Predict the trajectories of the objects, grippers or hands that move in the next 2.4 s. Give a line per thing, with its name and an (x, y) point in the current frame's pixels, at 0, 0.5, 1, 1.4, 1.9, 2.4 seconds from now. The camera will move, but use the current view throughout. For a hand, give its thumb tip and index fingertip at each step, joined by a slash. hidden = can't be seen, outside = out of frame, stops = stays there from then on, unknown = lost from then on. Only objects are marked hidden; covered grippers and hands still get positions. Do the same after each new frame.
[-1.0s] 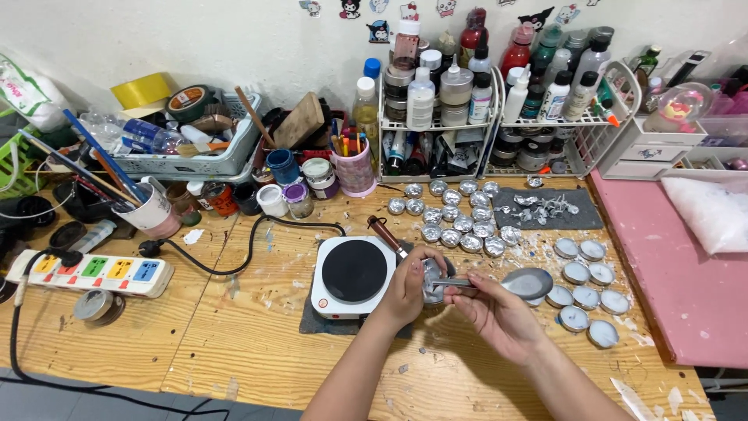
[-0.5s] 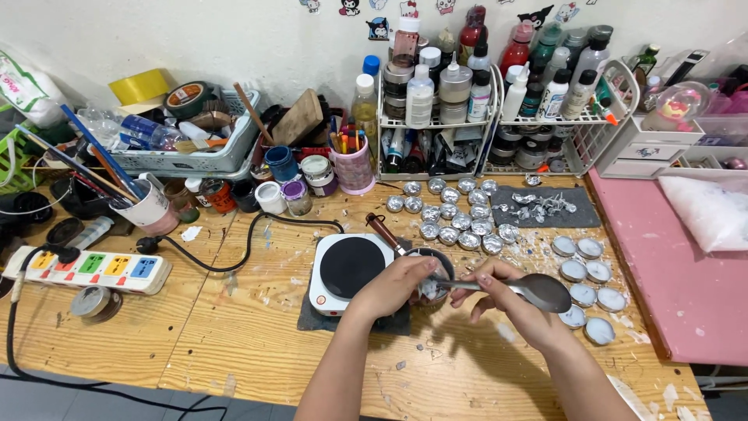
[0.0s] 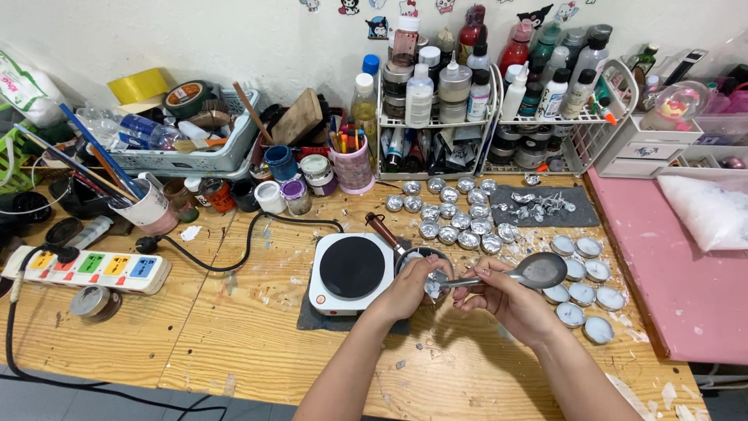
metal spoon: (506, 276) (498, 277) (497, 281) (500, 276) (536, 278) (505, 280)
tealight candle in aluminum cup: (435, 281) (432, 274) (433, 268) (431, 261) (426, 254) (451, 254)
left hand: (431, 257)/(445, 284) (423, 250)/(445, 278) (420, 245)/(443, 273) (416, 244)/(442, 261) (411, 237)/(438, 256) (446, 259)/(454, 234)
right hand: (483, 268)/(474, 279) (482, 273)/(466, 278) (480, 275)/(464, 281) (486, 267)/(470, 275) (518, 258)/(502, 266) (463, 280)/(493, 278)

